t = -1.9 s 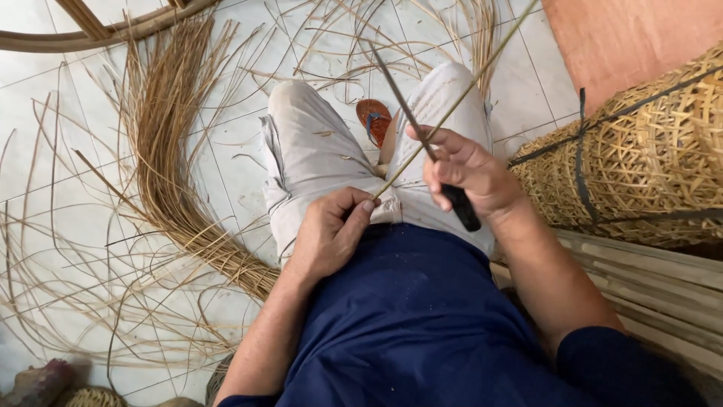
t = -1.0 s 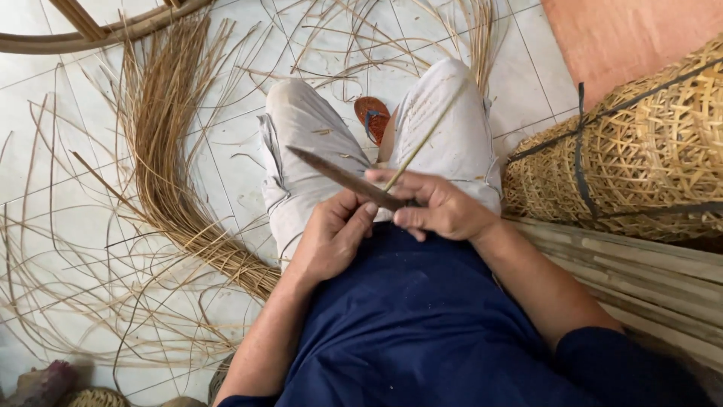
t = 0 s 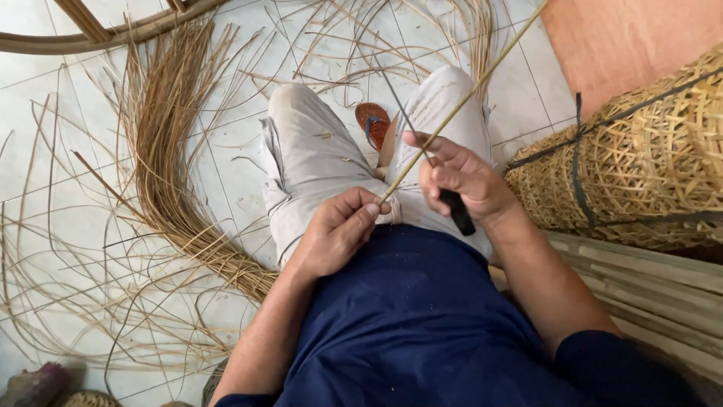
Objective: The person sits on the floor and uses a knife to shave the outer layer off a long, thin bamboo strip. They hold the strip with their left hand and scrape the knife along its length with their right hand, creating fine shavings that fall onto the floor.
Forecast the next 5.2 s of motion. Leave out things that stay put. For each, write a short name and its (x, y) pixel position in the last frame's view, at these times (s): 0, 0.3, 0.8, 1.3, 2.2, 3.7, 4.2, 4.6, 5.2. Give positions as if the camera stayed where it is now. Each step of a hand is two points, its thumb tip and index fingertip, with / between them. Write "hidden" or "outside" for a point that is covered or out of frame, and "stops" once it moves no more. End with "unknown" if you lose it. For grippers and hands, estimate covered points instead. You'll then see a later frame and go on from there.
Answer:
black-handled knife: (427, 156) (388, 198) (392, 194) (401, 192) (373, 187) (368, 189) (369, 201) (366, 201) (369, 186)
long thin bamboo strip: (435, 135) (437, 151) (431, 164) (434, 159) (420, 145) (406, 146) (415, 148) (424, 155) (418, 139)
left hand: (376, 205)/(385, 216) (382, 202)/(389, 213) (380, 203)/(381, 199) (378, 202)/(379, 196) (390, 214)/(386, 217) (378, 202)/(375, 201) (386, 213)/(382, 199) (387, 208)/(389, 205) (367, 206)/(377, 201)
right hand: (431, 175)/(407, 137) (412, 218)/(385, 180) (415, 213)/(387, 174) (415, 209)/(390, 174) (393, 209)/(376, 166) (379, 206)/(364, 162) (384, 220)/(377, 156) (383, 218)/(377, 156) (385, 207)/(380, 151)

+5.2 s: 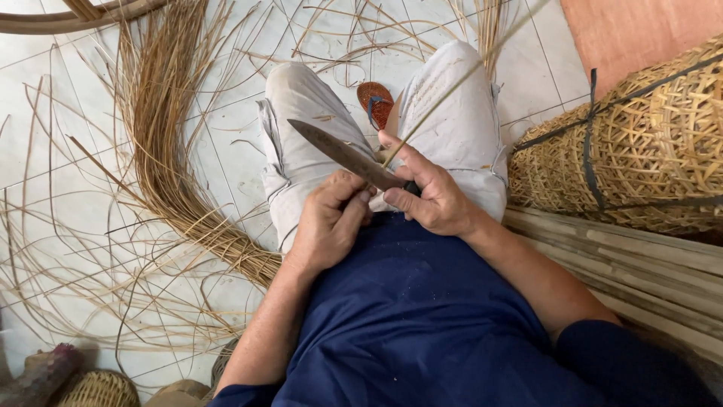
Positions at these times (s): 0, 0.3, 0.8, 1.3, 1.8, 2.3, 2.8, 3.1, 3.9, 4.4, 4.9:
black-handled knife: (371, 172) (370, 178) (371, 185) (366, 179) (376, 162) (372, 166) (374, 176) (390, 152) (432, 131) (383, 192) (381, 182)
long thin bamboo strip: (423, 121) (428, 126) (433, 135) (431, 136) (431, 122) (429, 116) (427, 125) (429, 130) (424, 136) (422, 145) (426, 136)
left hand: (368, 192)/(379, 187) (374, 184)/(388, 192) (386, 194)/(396, 201) (376, 194)/(378, 196) (370, 188)/(379, 172) (370, 191)/(378, 175) (370, 186)/(376, 179) (368, 190)/(376, 181) (364, 188)/(368, 178) (376, 192)/(383, 193) (370, 191)/(374, 187)
right hand: (388, 194)/(382, 134) (386, 200)/(384, 134) (387, 204)/(384, 137) (383, 196)/(384, 141) (389, 186)/(407, 155) (388, 187)/(390, 157) (398, 197)/(398, 136) (411, 173)/(400, 133) (441, 158)/(434, 111) (403, 208)/(387, 162) (400, 199)/(402, 149)

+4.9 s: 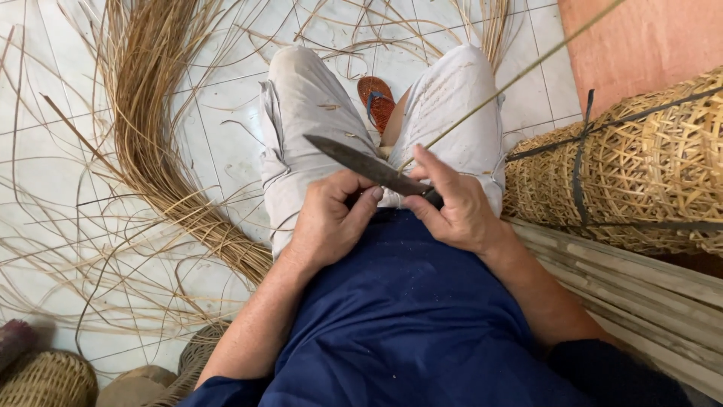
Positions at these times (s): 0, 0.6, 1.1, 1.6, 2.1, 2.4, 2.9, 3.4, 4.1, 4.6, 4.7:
black-handled knife: (390, 179) (435, 167) (428, 173) (513, 138) (459, 153) (453, 157) (484, 124) (458, 132) (561, 129) (550, 153) (614, 99)
long thin bamboo strip: (441, 137) (439, 141) (444, 147) (441, 144) (447, 158) (447, 157) (440, 143) (454, 111) (470, 148) (483, 147) (480, 150)
left hand: (377, 186)/(381, 183) (379, 185)/(386, 172) (384, 190)/(391, 182) (371, 179)/(380, 172) (394, 192)/(392, 183) (389, 193)/(393, 199) (372, 187)/(374, 183) (377, 186)/(382, 181) (364, 216)/(367, 209) (360, 225)/(367, 225) (357, 223)/(361, 228)
right hand: (406, 198)/(415, 147) (439, 183)/(451, 144) (405, 174)/(406, 171) (464, 151)/(465, 161) (421, 170)/(420, 174) (419, 172)/(418, 182) (458, 133)/(451, 128) (451, 152)/(440, 98) (550, 133)/(543, 78) (526, 165)/(528, 130) (598, 121)/(596, 55)

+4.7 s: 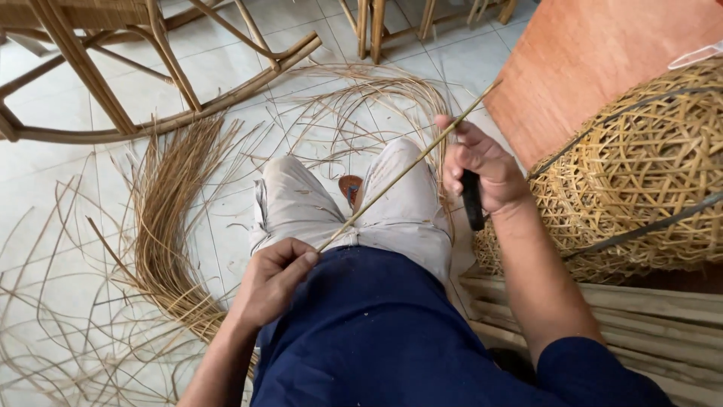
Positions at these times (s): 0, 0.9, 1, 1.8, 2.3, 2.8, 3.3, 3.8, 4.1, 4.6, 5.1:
black-handled knife: (460, 141) (471, 126) (493, 118) (398, 180) (394, 180) (409, 163) (434, 128) (441, 121) (355, 231) (394, 197) (407, 171)
long thin bamboo strip: (390, 187) (365, 206) (327, 221) (367, 188) (366, 185) (365, 187) (370, 188) (381, 182) (391, 180) (387, 183) (377, 181)
left hand: (314, 254)/(319, 261) (293, 270)/(289, 282) (278, 268)/(278, 280) (323, 234)/(319, 236) (320, 240)/(316, 241) (313, 245)/(309, 244) (312, 256)/(317, 261) (316, 252)/(321, 253) (329, 247)/(336, 253) (328, 253)/(332, 259) (327, 247)/(324, 248)
right hand: (455, 156)/(441, 120) (462, 128)/(450, 104) (496, 105)/(485, 87) (386, 195)/(365, 167) (389, 179)/(389, 206) (403, 173)/(402, 189) (434, 147)/(416, 114) (443, 134)/(424, 109) (364, 247)/(344, 221) (392, 208)/(369, 183) (401, 182)/(380, 153)

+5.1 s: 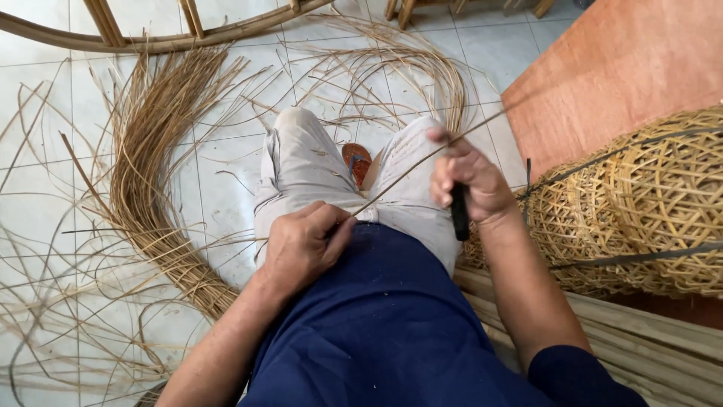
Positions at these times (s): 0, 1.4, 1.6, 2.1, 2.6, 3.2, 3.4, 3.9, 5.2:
black-handled knife: (455, 158) (437, 151) (375, 210) (370, 206) (368, 208) (356, 197) (355, 198) (347, 206) (342, 210)
long thin bamboo strip: (420, 163) (403, 154) (408, 157) (412, 167) (420, 165) (406, 147) (398, 145) (398, 149) (408, 179)
left hand: (353, 223)/(348, 222) (342, 216)/(343, 226) (351, 211)/(353, 222) (353, 218)/(355, 217) (354, 211)/(356, 213) (358, 203)/(363, 209) (381, 210)/(377, 215) (366, 211)/(365, 220) (363, 218)/(366, 213)
right hand: (447, 169)/(429, 133) (432, 159)/(416, 123) (379, 231)/(355, 192) (376, 224)/(356, 189) (376, 229)/(355, 192) (367, 217)/(351, 168) (366, 221)/(350, 173) (358, 226)/(349, 177) (354, 230)/(341, 173)

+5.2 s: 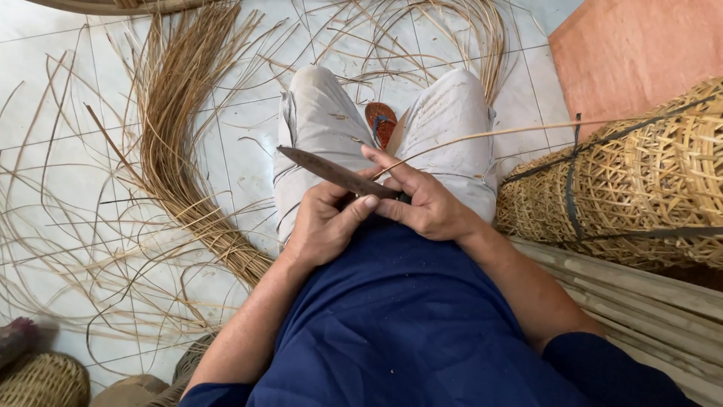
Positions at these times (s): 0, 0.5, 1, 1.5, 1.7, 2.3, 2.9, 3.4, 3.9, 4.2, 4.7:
black-handled knife: (359, 184) (360, 190) (364, 177) (366, 174) (431, 154) (403, 174) (434, 158) (474, 115) (454, 132) (388, 178) (382, 185)
long thin bamboo strip: (435, 147) (415, 131) (414, 124) (414, 118) (427, 115) (431, 121) (420, 139) (424, 121) (426, 124) (433, 134) (444, 136)
left hand: (383, 193)/(386, 187) (391, 198)/(392, 193) (371, 189)/(370, 189) (372, 187)/(370, 189) (369, 187)/(376, 191) (369, 180)/(379, 194) (370, 193)/(365, 194) (353, 195)/(357, 197) (355, 193)/(361, 197) (367, 184)/(372, 192) (365, 189)/(370, 202)
right hand: (373, 205)/(358, 142) (372, 209)/(351, 151) (379, 199)/(369, 144) (376, 195)/(361, 145) (425, 161)/(407, 116) (400, 197)/(381, 158) (436, 160)/(410, 129) (465, 114)/(444, 79) (451, 134)/(421, 106) (398, 197)/(370, 161) (395, 206)/(367, 172)

